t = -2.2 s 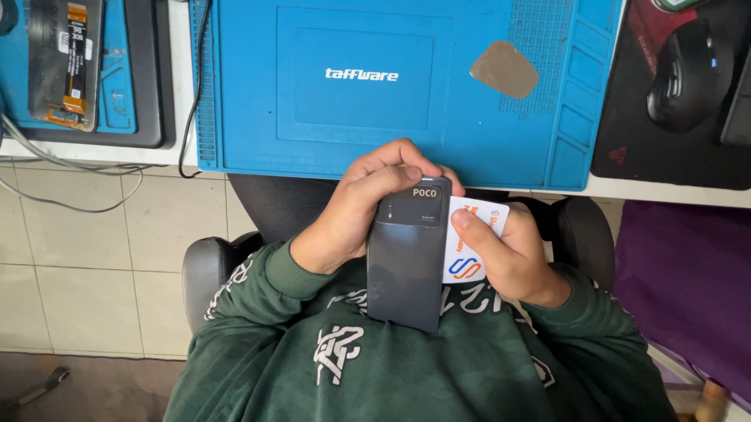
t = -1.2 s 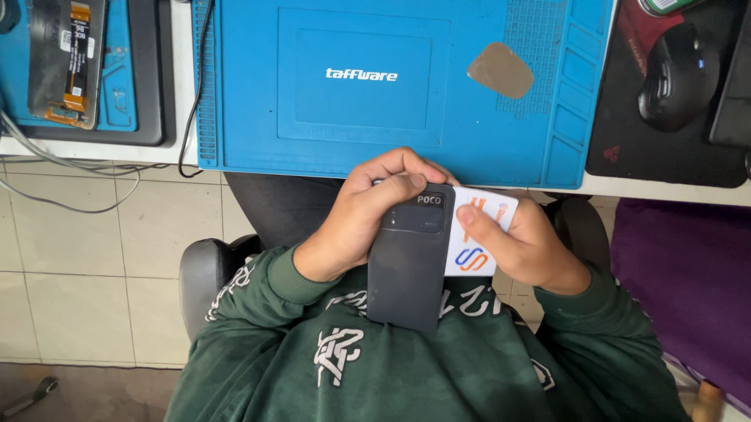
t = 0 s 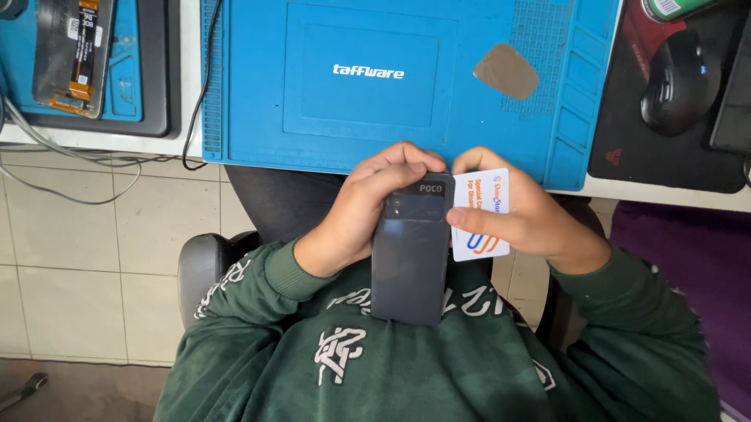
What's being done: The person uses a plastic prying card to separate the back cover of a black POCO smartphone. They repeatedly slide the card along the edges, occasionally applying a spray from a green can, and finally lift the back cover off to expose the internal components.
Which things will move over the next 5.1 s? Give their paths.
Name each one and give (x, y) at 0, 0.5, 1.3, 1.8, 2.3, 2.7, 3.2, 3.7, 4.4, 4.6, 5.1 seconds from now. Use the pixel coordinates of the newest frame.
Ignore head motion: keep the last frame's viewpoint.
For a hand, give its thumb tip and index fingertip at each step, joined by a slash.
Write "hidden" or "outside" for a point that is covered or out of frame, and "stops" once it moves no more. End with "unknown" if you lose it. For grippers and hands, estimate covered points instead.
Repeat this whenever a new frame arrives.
black POCO smartphone: (412, 249) (464, 98) (412, 86) (434, 87) (428, 40) (448, 59) (456, 66) (461, 66) (458, 71) (455, 67) (451, 62)
white plastic prying card: (481, 215) (547, 127) (485, 155) (524, 126) (510, 70) (538, 91) (562, 74) (555, 62) (538, 50) (529, 44) (520, 31)
left hand: (415, 165)/(435, 169) (346, 150)/(381, 84) (412, 145)/(310, 46) (385, 195)/(379, 65) (462, 84)/outside (459, 88)/outside (465, 102)/outside (462, 98)/outside (458, 100)/(449, 2) (455, 95)/outside (452, 91)/outside
right hand: (453, 216)/(451, 183) (534, 107)/(565, 42) (482, 139)/(524, 80) (512, 99)/(525, 46) (490, 67)/(494, 42) (506, 69)/(516, 66) (517, 74)/(528, 51) (516, 68)/(523, 48) (502, 59)/(505, 41) (490, 52)/(497, 34) (481, 43)/(490, 19)

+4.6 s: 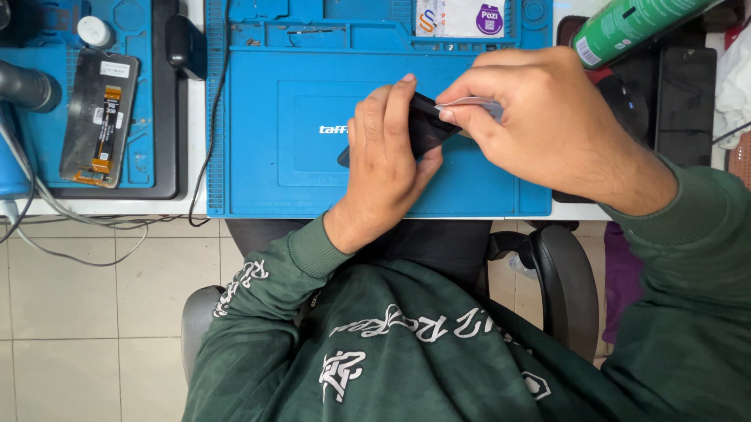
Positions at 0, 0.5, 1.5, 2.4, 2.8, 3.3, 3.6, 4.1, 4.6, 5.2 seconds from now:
black POCO smartphone: (425, 127) (421, 123) (402, 133) (407, 128) (393, 142) (393, 143) (397, 141) (399, 144) (403, 149) (409, 152)
white plastic prying card: (474, 107) (466, 98) (462, 104) (471, 106) (448, 114) (448, 114) (454, 112) (459, 114) (463, 128) (469, 138)
black computer mouse: (628, 103) (628, 103) (628, 103) (628, 103) (630, 116) (629, 123) (624, 122) (623, 125) (625, 123) (614, 123)
left hand: (428, 148)/(407, 77) (426, 145)/(401, 76) (425, 143)/(371, 79) (426, 147)/(376, 74) (417, 158)/(350, 81) (418, 158)/(351, 83) (419, 157)/(354, 82) (418, 160)/(356, 86) (416, 171)/(361, 98) (422, 175)/(365, 98)
right hand: (447, 114)/(450, 102) (440, 108)/(444, 92) (455, 120)/(447, 68) (440, 127)/(457, 98) (614, 128)/(646, 98) (606, 142)/(626, 117) (600, 143)/(618, 120) (600, 145)/(623, 120) (601, 141)/(621, 119) (592, 141)/(616, 113)

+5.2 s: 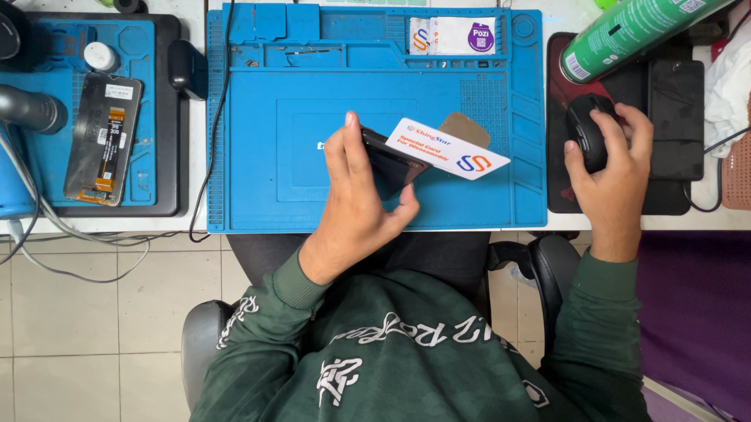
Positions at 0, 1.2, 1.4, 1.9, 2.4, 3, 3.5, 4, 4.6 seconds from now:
black POCO smartphone: (391, 164) (425, 145) (426, 135) (421, 133) (418, 132) (423, 131) (403, 133) (403, 118) (407, 126)
white plastic prying card: (447, 149) (478, 129) (482, 113) (464, 78) (455, 72) (464, 75) (437, 70) (448, 68) (453, 82)
green spray can: (640, 32) (640, 32) (640, 32) (640, 32) (640, 32) (640, 32) (640, 32) (644, 82) (485, 190)
left hand: (406, 186)/(345, 115) (437, 169)/(385, 101) (437, 163)/(385, 90) (435, 167)/(377, 65) (437, 165)/(378, 64) (437, 166)/(384, 63) (427, 155)/(370, 62) (422, 143)/(366, 60) (419, 149)/(366, 69)
right hand: (573, 148)/(594, 120) (455, 121)/(468, 117) (457, 114)/(470, 103) (458, 144)/(458, 99) (447, 140)/(449, 94) (452, 129)/(457, 78) (696, 22)/(682, 17) (655, 50)/(692, 15) (461, 186)/(482, 100)

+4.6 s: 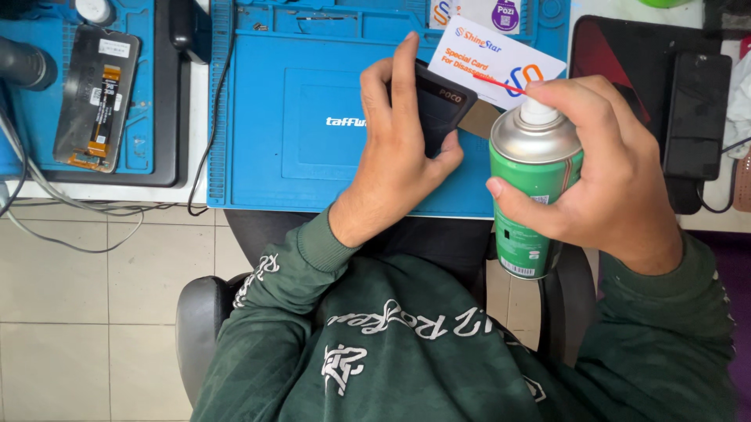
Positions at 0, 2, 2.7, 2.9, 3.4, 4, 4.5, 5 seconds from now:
black POCO smartphone: (439, 110) (447, 132) (442, 122) (434, 119) (431, 117) (406, 104) (382, 95) (372, 108)
white plastic prying card: (495, 66) (504, 100) (520, 116) (530, 129) (540, 123) (496, 124) (474, 91) (457, 129)
green spray can: (534, 188) (652, 43) stops
left hand: (446, 135)/(405, 43) (456, 151)/(419, 54) (460, 143)/(416, 57) (456, 138)/(409, 58) (456, 136)/(434, 82) (436, 119)/(390, 64) (373, 118)/(338, 63) (381, 106)/(320, 73)

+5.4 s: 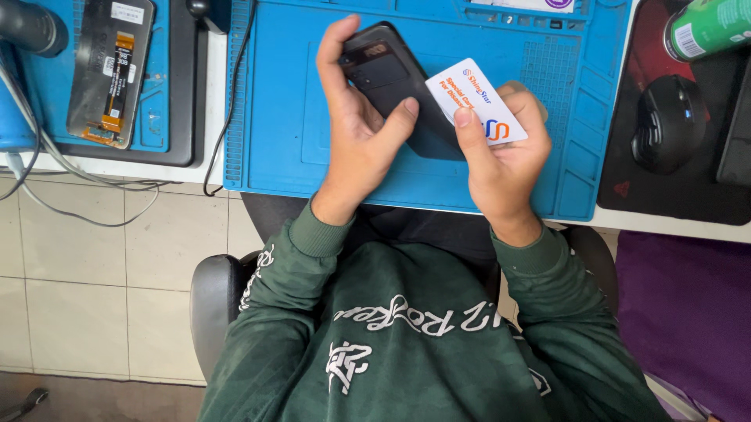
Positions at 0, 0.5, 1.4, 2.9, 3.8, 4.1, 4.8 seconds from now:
black POCO smartphone: (399, 91) (408, 98) (420, 105) (437, 116) (449, 123) (440, 118) (453, 123)
white plastic prying card: (475, 103) (484, 103) (499, 114) (530, 109) (552, 101) (533, 116) (549, 113)
left hand: (417, 107)/(350, 34) (455, 120)/(367, 39) (466, 136)/(383, 38) (476, 146)/(410, 52) (480, 154)/(423, 57) (477, 152)/(419, 51) (480, 162)/(442, 63)
right hand: (461, 112)/(479, 122) (476, 111)/(493, 113) (478, 117)/(502, 131) (486, 116)/(502, 95) (500, 106)/(515, 86) (488, 121)/(503, 97) (498, 113)/(521, 98)

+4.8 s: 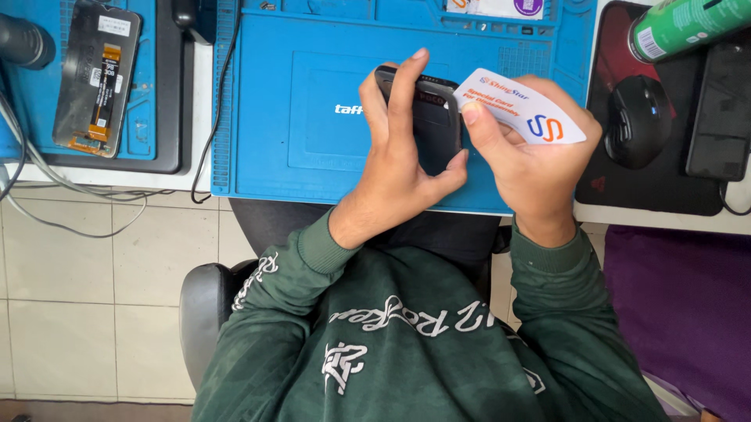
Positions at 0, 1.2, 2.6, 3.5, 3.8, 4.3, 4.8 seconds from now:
black POCO smartphone: (431, 120) (426, 108) (432, 108) (437, 116) (435, 117) (446, 121) (461, 123)
white plastic prying card: (519, 108) (499, 120) (495, 115) (494, 119) (474, 116) (505, 118) (496, 101)
left hand: (459, 157)/(417, 61) (461, 141)/(396, 43) (462, 139)/(412, 42) (465, 148)/(390, 50) (470, 147)/(383, 55) (469, 154)/(401, 57) (474, 155)/(423, 56)
right hand: (472, 109)/(493, 94) (464, 116)/(481, 122) (468, 116)/(479, 108) (485, 124)/(493, 111) (485, 127)/(486, 117) (513, 122)/(522, 117) (509, 101)/(517, 99)

